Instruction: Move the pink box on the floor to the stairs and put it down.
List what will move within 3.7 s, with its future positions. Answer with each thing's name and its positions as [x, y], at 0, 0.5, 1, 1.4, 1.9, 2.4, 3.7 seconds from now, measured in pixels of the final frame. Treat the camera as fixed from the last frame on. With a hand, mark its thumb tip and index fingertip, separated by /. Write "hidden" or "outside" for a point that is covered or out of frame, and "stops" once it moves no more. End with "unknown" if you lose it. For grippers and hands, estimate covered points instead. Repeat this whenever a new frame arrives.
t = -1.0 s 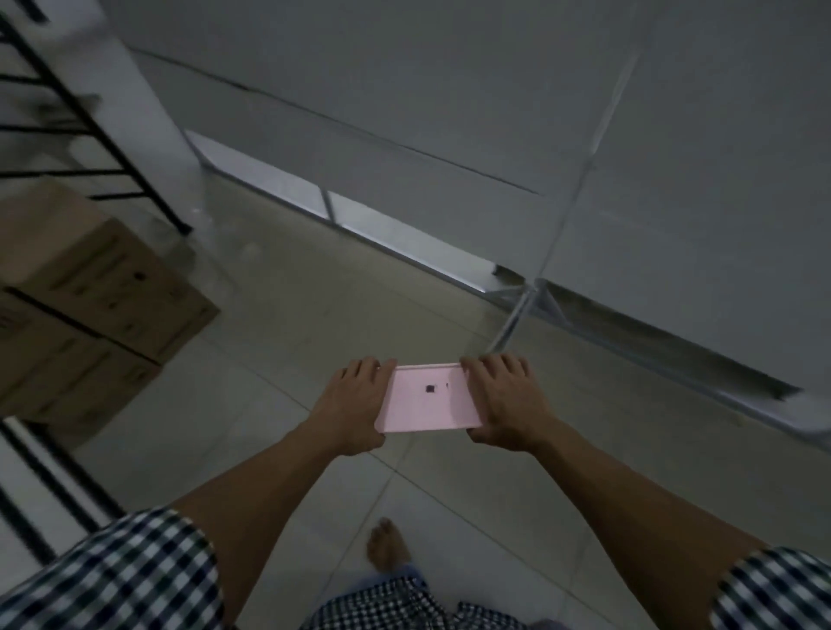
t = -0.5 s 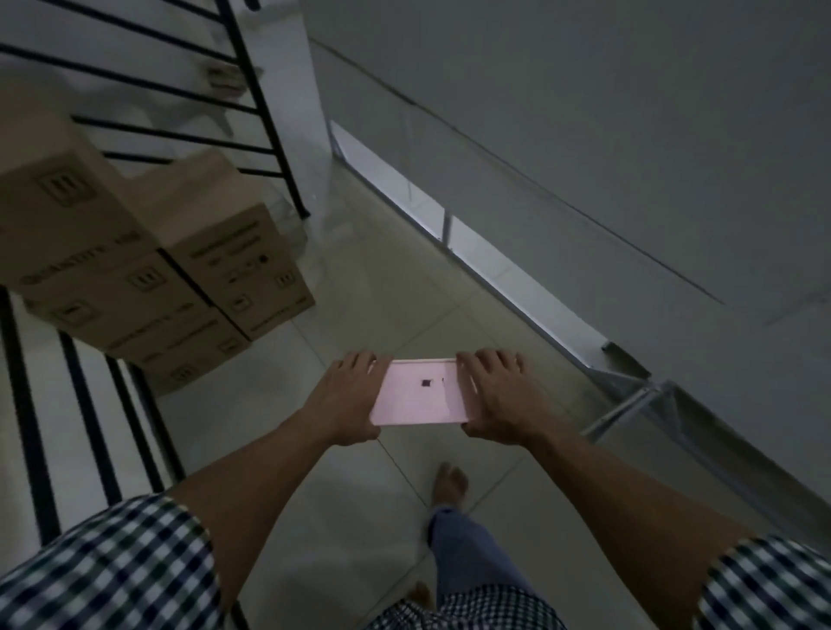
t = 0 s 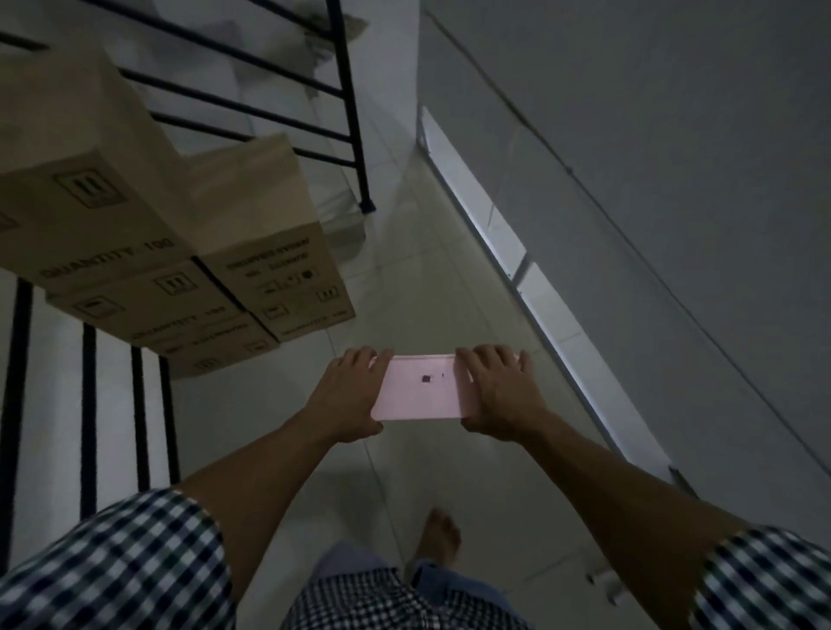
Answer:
pink plastic box: [425, 386] [410, 265] [404, 263] [392, 290] [388, 286] [375, 278] [349, 277]
left hand: [387, 429]/[388, 351] [384, 299]/[378, 248] [395, 292]/[377, 259] [387, 309]/[369, 281] [386, 297]/[371, 281] [377, 292]/[367, 278] [370, 298]/[352, 283]
right hand: [461, 422]/[461, 353] [442, 283]/[432, 237] [430, 272]/[414, 243] [411, 296]/[398, 272] [394, 283]/[402, 267] [378, 266]/[386, 249] [353, 283]/[351, 263]

